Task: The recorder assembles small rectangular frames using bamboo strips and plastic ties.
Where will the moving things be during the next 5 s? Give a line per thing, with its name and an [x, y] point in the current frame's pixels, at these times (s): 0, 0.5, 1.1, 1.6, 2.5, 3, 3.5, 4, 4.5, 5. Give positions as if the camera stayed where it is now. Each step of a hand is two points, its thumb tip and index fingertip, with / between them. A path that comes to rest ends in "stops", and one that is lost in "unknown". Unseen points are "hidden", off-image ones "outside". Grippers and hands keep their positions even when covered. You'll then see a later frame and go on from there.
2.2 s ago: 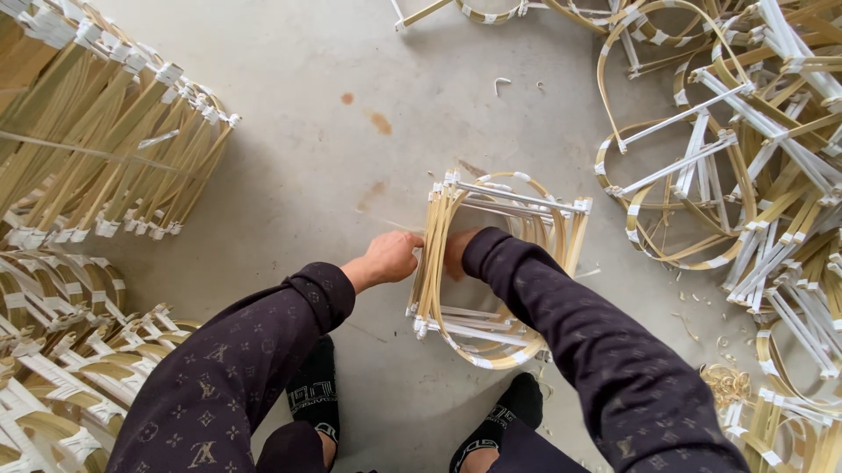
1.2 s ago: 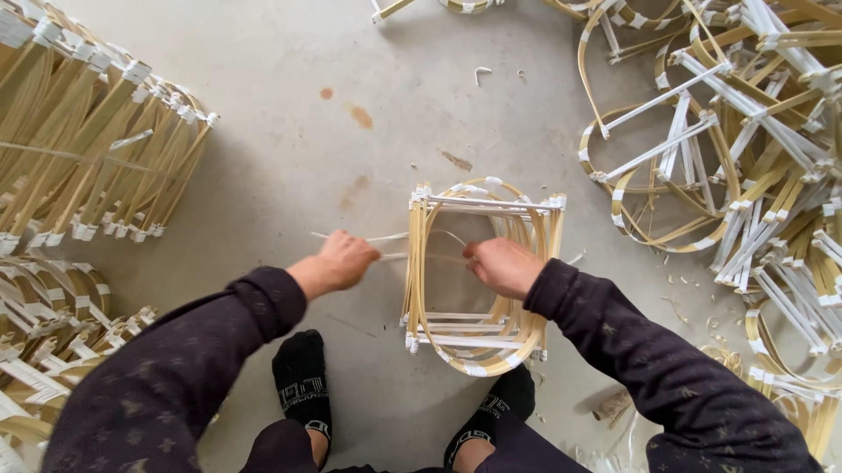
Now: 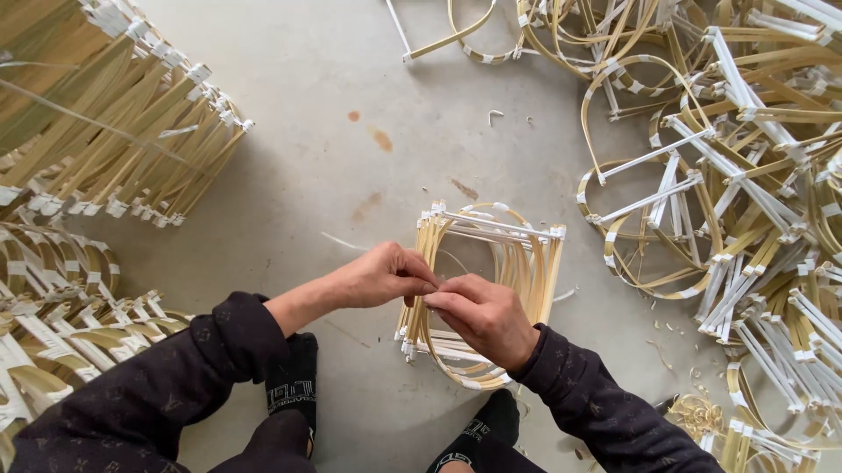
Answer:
translucent white plastic tie: [434, 284] [443, 275] [452, 286] [447, 276] [439, 257] [433, 270] [429, 264] [431, 267] [421, 275] [434, 279]
left hand: [428, 291]/[437, 291] [441, 285]/[445, 285] [436, 317]/[460, 299] [433, 287]/[445, 281] [434, 268]/[428, 289] [444, 280]/[452, 263] [429, 273]/[431, 271] [431, 279]/[430, 275] [427, 277]/[429, 273] [441, 287]/[435, 278]
right hand: [437, 310]/[430, 298] [454, 281]/[448, 262] [460, 297]/[450, 301] [476, 258]/[467, 265] [471, 268]/[464, 264] [440, 282]/[441, 278] [450, 278]/[447, 274] [452, 276]/[451, 274] [440, 286]/[439, 279] [455, 280]/[444, 284]

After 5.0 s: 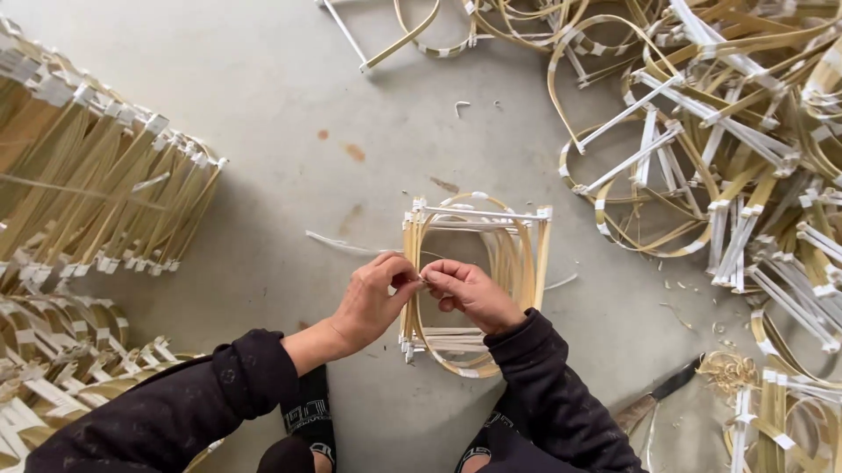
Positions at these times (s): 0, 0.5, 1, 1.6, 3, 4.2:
translucent white plastic tie: [420, 276] [432, 257] [403, 249] stops
translucent white plastic tie: [559, 282] [559, 282] [541, 284] [563, 271] [564, 278] [531, 273]
left hand: [419, 283]/[413, 274] [428, 293]/[420, 279] [472, 290]/[480, 273] [473, 272]/[477, 269] [544, 304]/[544, 305] [517, 283]/[520, 302]
right hand: [435, 274]/[426, 279] [456, 258]/[454, 243] [574, 276]/[577, 292] [661, 270]/[660, 274] [571, 260]/[566, 247] [546, 264]/[541, 257]

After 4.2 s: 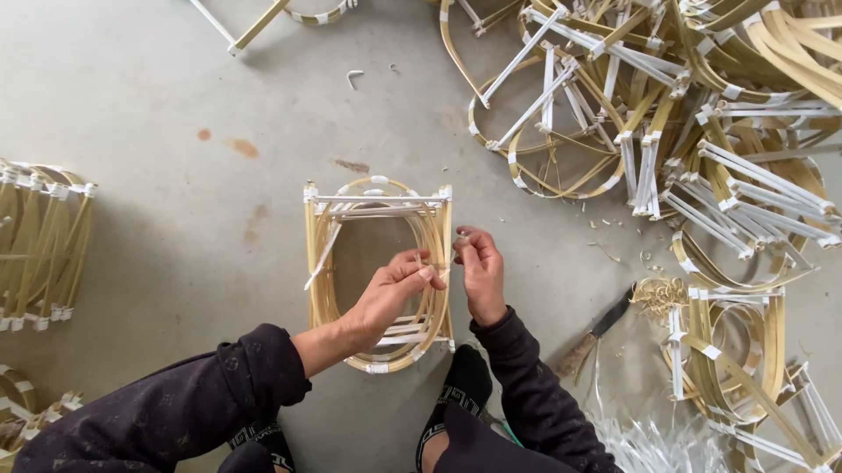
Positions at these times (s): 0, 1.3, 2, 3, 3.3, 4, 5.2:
translucent white plastic tie: [443, 259] [446, 260] [443, 267] [473, 268] [469, 265] [453, 268] [446, 261]
left hand: [428, 274]/[437, 292] [413, 261]/[422, 283] [424, 269]/[414, 294] [447, 291]/[444, 279] [439, 282]/[439, 280] [447, 275]/[442, 280] [437, 288]/[431, 281]
right hand: [463, 243]/[458, 236] [464, 254]/[456, 241] [468, 238]/[468, 246] [459, 274]/[452, 270] [458, 281]/[454, 279] [457, 270]/[449, 270] [454, 258]/[454, 255]

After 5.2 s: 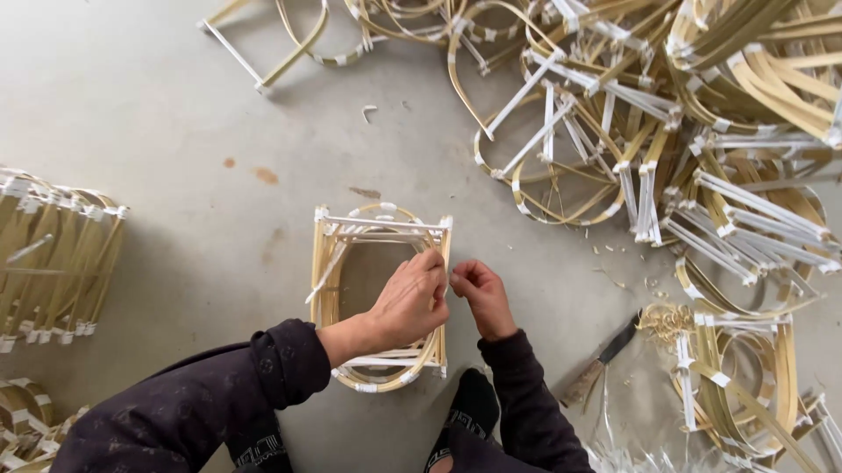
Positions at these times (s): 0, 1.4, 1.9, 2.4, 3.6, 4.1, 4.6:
bundle of arched bamboo frames: [380, 297] [371, 276] outside outside hidden hidden hidden
translucent white plastic tie: [326, 273] [276, 257] hidden hidden outside outside hidden
translucent white plastic tie: [447, 275] hidden outside outside hidden hidden hidden
left hand: [438, 299]/[432, 292] [263, 281]/[283, 228] outside unknown
right hand: [456, 273]/[456, 271] outside/[623, 455] unknown

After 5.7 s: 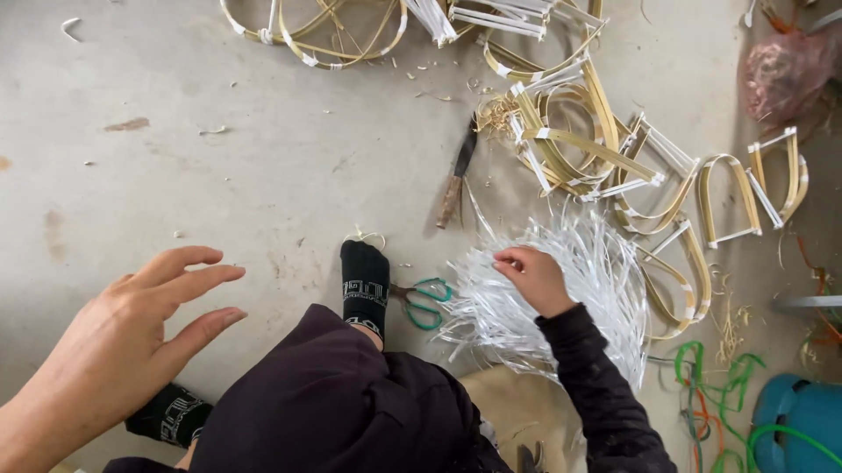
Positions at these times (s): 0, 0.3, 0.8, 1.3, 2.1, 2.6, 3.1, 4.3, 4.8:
long clear plastic tie: [487, 230] [478, 211] [429, 170] [379, 93] [379, 93] [412, 157] hidden [148, 170] [123, 186]
long clear plastic tie: hidden hidden hidden [470, 175] [432, 149] [453, 208] hidden [82, 190] [56, 202]
left hand: [232, 311]/[226, 273] [198, 285]/[202, 249] [193, 286]/[207, 251] [191, 269]/[208, 242] [214, 263]/[222, 229] [215, 256]/[223, 222] [260, 266]/[249, 224] [73, 204]/[96, 213] [60, 213]/[91, 221]
right hand: [498, 262]/[500, 255] [483, 257]/[488, 256] [399, 188]/[411, 183] [477, 221]/[480, 219] [438, 175]/[430, 174] [443, 220]/[451, 200] [214, 239]/[210, 235] [547, 125]/[556, 118] [560, 121]/[565, 103]

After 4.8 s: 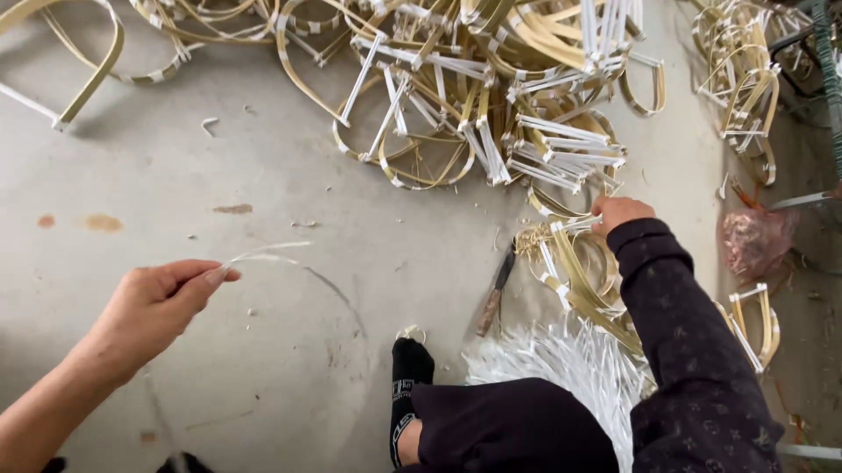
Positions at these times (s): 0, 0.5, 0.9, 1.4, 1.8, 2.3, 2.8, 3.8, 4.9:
long clear plastic tie: [270, 258] [272, 252] [262, 274] [251, 262] [246, 297] [301, 302] [332, 282] stops
long clear plastic tie: [224, 268] [233, 276] [233, 389] [220, 383] [209, 418] [245, 417] [269, 416] stops
arched bamboo frame with white crossbar: [585, 269] [569, 258] [447, 88] [287, 283] [290, 276] [307, 305] [284, 299] [292, 299] [294, 304]
arched bamboo frame with white crossbar: [421, 138] [421, 138] [421, 138] [421, 138] [421, 138] [421, 138] [421, 138] [388, 151] [379, 169]
arched bamboo frame with white crossbar: [326, 59] [326, 59] [326, 59] [326, 59] [326, 59] [326, 59] [326, 59] [326, 59] [313, 116]
left hand: [222, 277]/[234, 283] [230, 276]/[250, 283] [227, 296]/[245, 302] [194, 283]/[235, 304] [235, 299]/[253, 307] [238, 308]/[262, 316] [245, 316]/[217, 284] [243, 321]/[228, 297] [250, 325]/[227, 298]
right hand: [595, 234]/[599, 219] [575, 228]/[590, 222] [499, 72]/[496, 58] [331, 199]/[316, 202] [342, 195]/[321, 196] [344, 265]/[355, 293] [414, 217]/[415, 204] [407, 201]/[406, 194] [355, 211]/[352, 196]

